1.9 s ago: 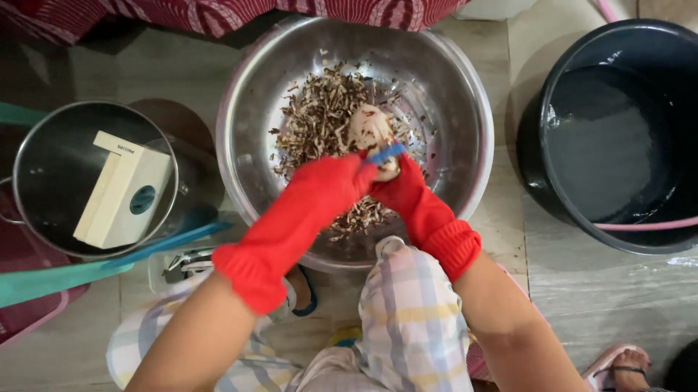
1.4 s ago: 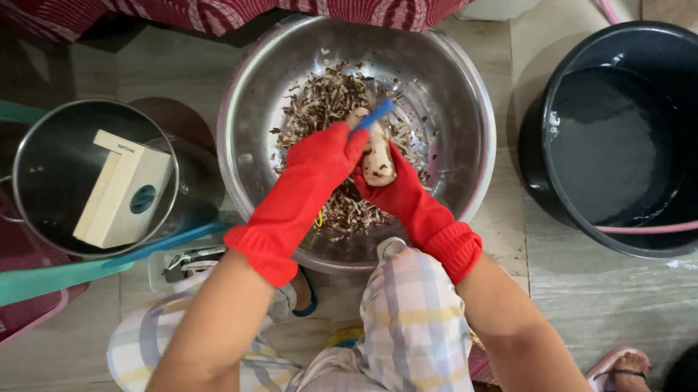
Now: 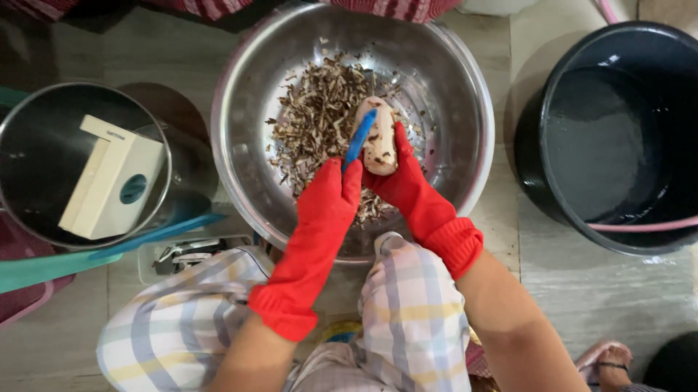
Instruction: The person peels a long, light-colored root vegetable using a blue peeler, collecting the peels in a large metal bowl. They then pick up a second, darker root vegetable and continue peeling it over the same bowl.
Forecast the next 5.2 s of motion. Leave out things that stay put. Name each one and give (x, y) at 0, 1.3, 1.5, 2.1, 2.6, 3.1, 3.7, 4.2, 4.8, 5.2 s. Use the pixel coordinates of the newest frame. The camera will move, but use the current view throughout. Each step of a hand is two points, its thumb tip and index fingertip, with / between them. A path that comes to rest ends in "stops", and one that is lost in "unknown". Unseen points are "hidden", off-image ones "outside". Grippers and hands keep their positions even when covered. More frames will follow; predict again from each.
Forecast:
blue peeler: (359, 137) (348, 133) (380, 167) (322, 121) (354, 141) (360, 131) (397, 149) (344, 104) (350, 99) (403, 169)
long pale partly peeled root vegetable: (377, 136) (377, 135) (377, 135) (369, 148) (376, 166) (404, 144) (396, 125) (390, 139) (393, 139) (396, 133)
left hand: (359, 168)/(343, 167) (348, 160)/(333, 171) (378, 190)/(362, 191) (334, 149)/(323, 146) (366, 197)/(352, 160) (370, 155)/(368, 162) (383, 161)/(379, 154) (345, 124)/(345, 130) (352, 122)/(344, 132) (389, 180)/(385, 165)
right hand: (398, 130)/(366, 130) (399, 124)/(366, 134) (401, 133)/(369, 135) (391, 135)/(363, 155) (418, 128)/(401, 150) (384, 191)/(414, 134) (379, 176)/(405, 116) (375, 188)/(397, 128) stops

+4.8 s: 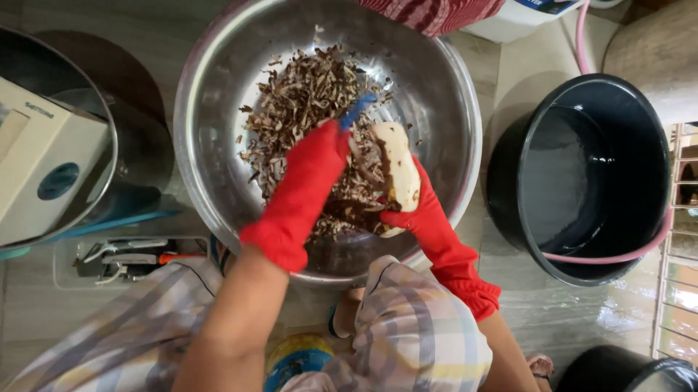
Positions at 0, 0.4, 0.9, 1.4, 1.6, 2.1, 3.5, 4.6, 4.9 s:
blue peeler: (356, 112) (398, 194) (367, 112) (402, 188) (405, 181) (392, 179) (382, 137) (370, 118) (388, 157)
long pale partly peeled root vegetable: (398, 167) (402, 160) (406, 166) (415, 159) (419, 157) (415, 161) (414, 168) stops
left hand: (355, 140)/(342, 147) (382, 205)/(378, 187) (366, 136)/(362, 138) (390, 192)/(387, 181) (394, 192)/(391, 179) (392, 186)/(390, 173) (381, 159)/(374, 156) (372, 136)/(369, 141) (386, 169)/(385, 164)
right hand: (375, 216)/(405, 156) (375, 212)/(406, 150) (381, 211)/(415, 154) (386, 207)/(415, 151) (395, 197)/(420, 152) (382, 211)/(417, 151) (389, 218)/(420, 156) (392, 220)/(413, 162) (389, 217)/(419, 160)

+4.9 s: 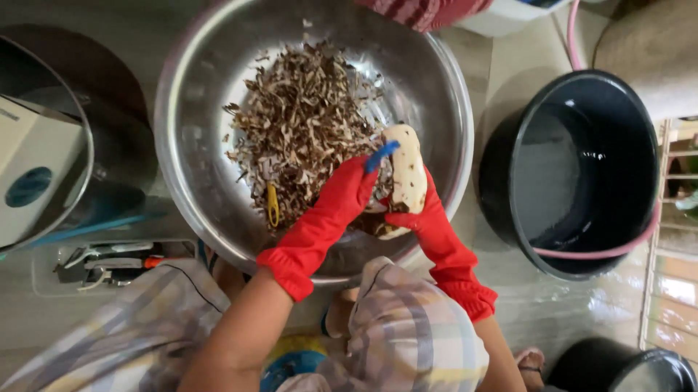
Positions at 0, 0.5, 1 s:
blue peeler: (380, 156) (358, 132) (341, 121)
left hand: (377, 169)/(376, 163) (359, 154)/(363, 155) (347, 148)/(346, 147)

